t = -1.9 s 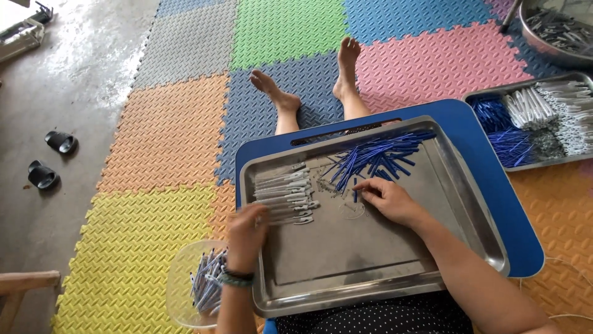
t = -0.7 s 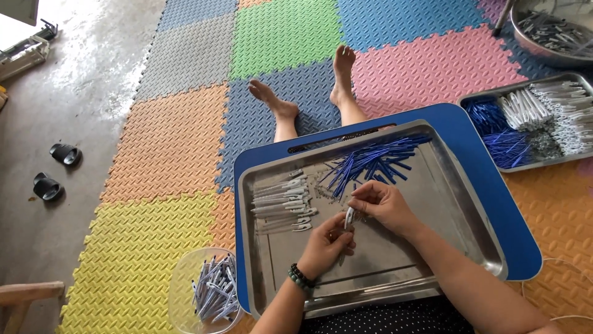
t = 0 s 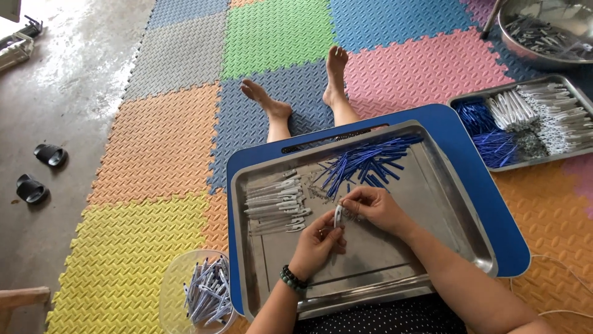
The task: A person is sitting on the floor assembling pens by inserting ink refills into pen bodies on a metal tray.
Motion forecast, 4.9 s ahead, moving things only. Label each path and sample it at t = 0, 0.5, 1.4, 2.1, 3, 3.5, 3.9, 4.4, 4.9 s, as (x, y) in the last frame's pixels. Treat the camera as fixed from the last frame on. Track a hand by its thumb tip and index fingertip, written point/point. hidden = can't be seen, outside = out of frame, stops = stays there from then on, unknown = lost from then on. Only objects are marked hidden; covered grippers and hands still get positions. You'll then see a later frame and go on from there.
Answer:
white pen barrel: (337, 223) (329, 218) (336, 222) (338, 223) (329, 213) (337, 215) stops
blue ink refill: hidden (342, 169) (349, 178) (342, 195) hidden hidden hidden hidden hidden
left hand: (339, 233)/(339, 211) (333, 229)/(321, 195) (339, 232)/(330, 201) (339, 234)/(337, 208) (329, 223)/(329, 206) (333, 227)/(339, 214) (332, 226)/(337, 214) stops
right hand: (347, 207)/(343, 204) (342, 168)/(347, 156) (357, 160)/(359, 149) (347, 176)/(341, 169) (354, 202)/(355, 195) (354, 187)/(351, 173) (354, 190)/(357, 183) (352, 193)/(352, 190) (350, 196)/(348, 198)

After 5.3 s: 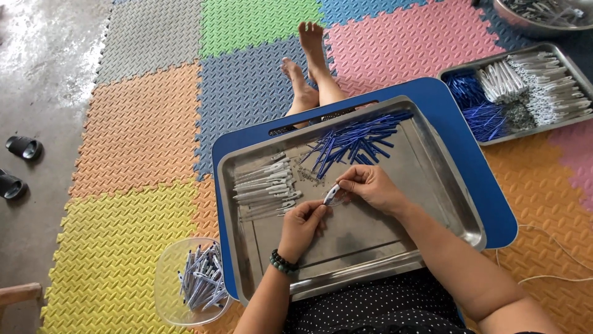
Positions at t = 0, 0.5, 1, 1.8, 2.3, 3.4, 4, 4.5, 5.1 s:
white pen barrel: (330, 197) (241, 195) hidden hidden hidden hidden hidden hidden hidden
white pen barrel: hidden (272, 212) (272, 212) (281, 212) (334, 200) (319, 197) (314, 193) (320, 197) (326, 198)
blue ink refill: hidden hidden hidden hidden hidden hidden (338, 163) (351, 163) (343, 172)
left hand: (323, 208)/(327, 203) (246, 199)/(244, 190) (182, 255)/(173, 247) (280, 218)/(279, 207) (331, 210)/(335, 191) (315, 203)/(321, 186) (311, 201)/(314, 186) (317, 203)/(321, 190) (322, 206)/(328, 192)
right hand: (340, 183)/(338, 184) (348, 193)/(348, 188) (349, 196)/(350, 194) (351, 192)/(347, 186) (343, 189)/(342, 184) (362, 166)/(361, 163) (351, 165)/(354, 164) (368, 149)/(371, 144) (360, 154)/(362, 147)

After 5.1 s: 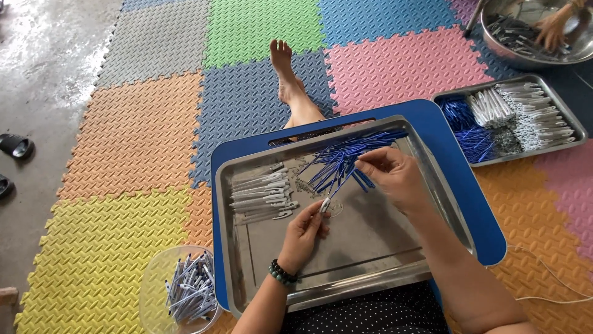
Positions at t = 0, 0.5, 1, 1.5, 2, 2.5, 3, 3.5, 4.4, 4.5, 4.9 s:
white pen barrel: (323, 208) (318, 206) (323, 208) (323, 208) (325, 207) (322, 210) (326, 205) (329, 204) (299, 198) (257, 203) hidden
short blue pen plunger: hidden (358, 176) (337, 173) (339, 179) (345, 171) (337, 184) (335, 187) (339, 190) hidden hidden hidden
left hand: (319, 216)/(325, 202) (317, 217)/(320, 198) (322, 222)/(324, 200) (322, 221)/(328, 206) (323, 219)/(327, 205) (321, 215)/(325, 208) (323, 217)/(328, 207) (321, 218)/(325, 209) (300, 211)/(301, 195) (267, 212)/(265, 194) (180, 281)/(168, 272)
right hand: (359, 166)/(361, 160) (360, 184)/(366, 179) (339, 184)/(337, 164) (342, 183)/(346, 168) (347, 175)/(351, 163) (339, 191)/(334, 174) (344, 184)/(341, 171) (345, 184)/(339, 182) (338, 191)/(333, 189) (335, 200)/(333, 198) (334, 204)/(335, 203)

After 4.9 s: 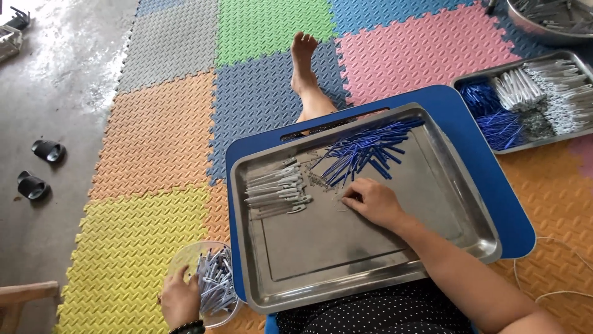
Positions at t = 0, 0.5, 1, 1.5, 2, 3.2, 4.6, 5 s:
white pen barrel: (281, 212) (281, 212) (333, 196) (338, 206) (336, 206) stops
left hand: (197, 275)/(186, 267) (283, 205)/(284, 195) (328, 206)/(332, 195) (329, 214)/(334, 203) (328, 217)/(337, 203) (332, 220)/(335, 205) (327, 212)/(331, 199) (327, 213)/(331, 198)
right hand: (346, 200)/(348, 199) (351, 195)/(352, 194) (352, 188)/(350, 185) (350, 195)/(345, 192) (353, 193)/(344, 180) (357, 183)/(359, 171) (355, 191)/(348, 188) (355, 189)/(349, 187)

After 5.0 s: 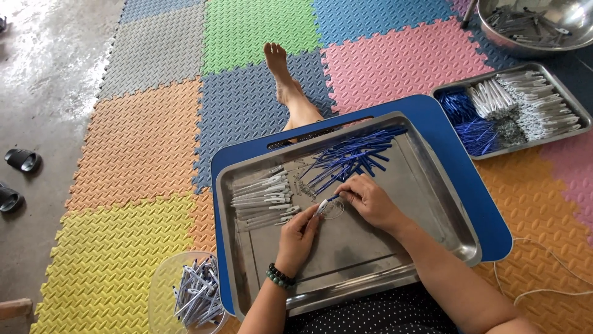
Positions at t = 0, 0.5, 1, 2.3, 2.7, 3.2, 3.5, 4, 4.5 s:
white pen barrel: (321, 210) (324, 212) (326, 211) (321, 200) (192, 217) hidden hidden hidden hidden
white pen barrel: hidden hidden hidden hidden hidden (266, 226) (266, 226) (276, 223) (334, 210)
left hand: (316, 219)/(319, 204) (319, 222)/(323, 207) (320, 222)/(325, 212) (311, 218)/(315, 211) (193, 238)/(189, 229) (175, 289)/(166, 287) (237, 237)/(237, 228) (272, 227)/(269, 219) (326, 229)/(333, 216)
right hand: (342, 194)/(336, 192) (341, 192)/(341, 187) (338, 198)/(334, 194) (362, 158)/(356, 161) (313, 256)/(310, 253) (265, 304)/(265, 284) (273, 281)/(275, 274) (343, 205)/(334, 194) (340, 196)/(339, 186)

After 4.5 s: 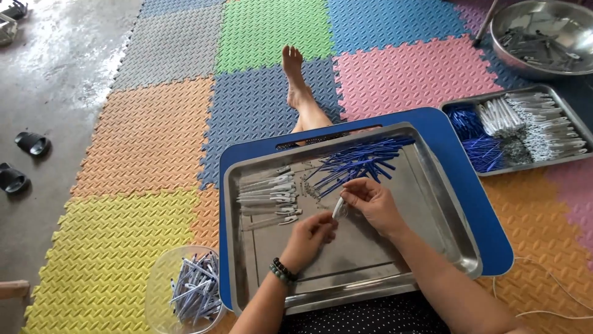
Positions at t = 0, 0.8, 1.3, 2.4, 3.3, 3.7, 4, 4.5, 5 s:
white pen barrel: (337, 210) (334, 213) (313, 203) (320, 211) (311, 205) (322, 210) (324, 210) (328, 209) (328, 208)
left hand: (328, 228)/(335, 216) (324, 232)/(332, 218) (309, 220)/(313, 205) (313, 225)/(318, 212) (310, 219)/(314, 205) (318, 225)/(321, 212) stops
right hand: (344, 197)/(344, 187) (343, 204)/(340, 203) (350, 181)/(345, 178) (363, 176)/(352, 177) (341, 187)/(344, 181) (343, 181)/(344, 166) (343, 183)/(342, 172) (340, 185)/(345, 175) (343, 183)/(346, 176)

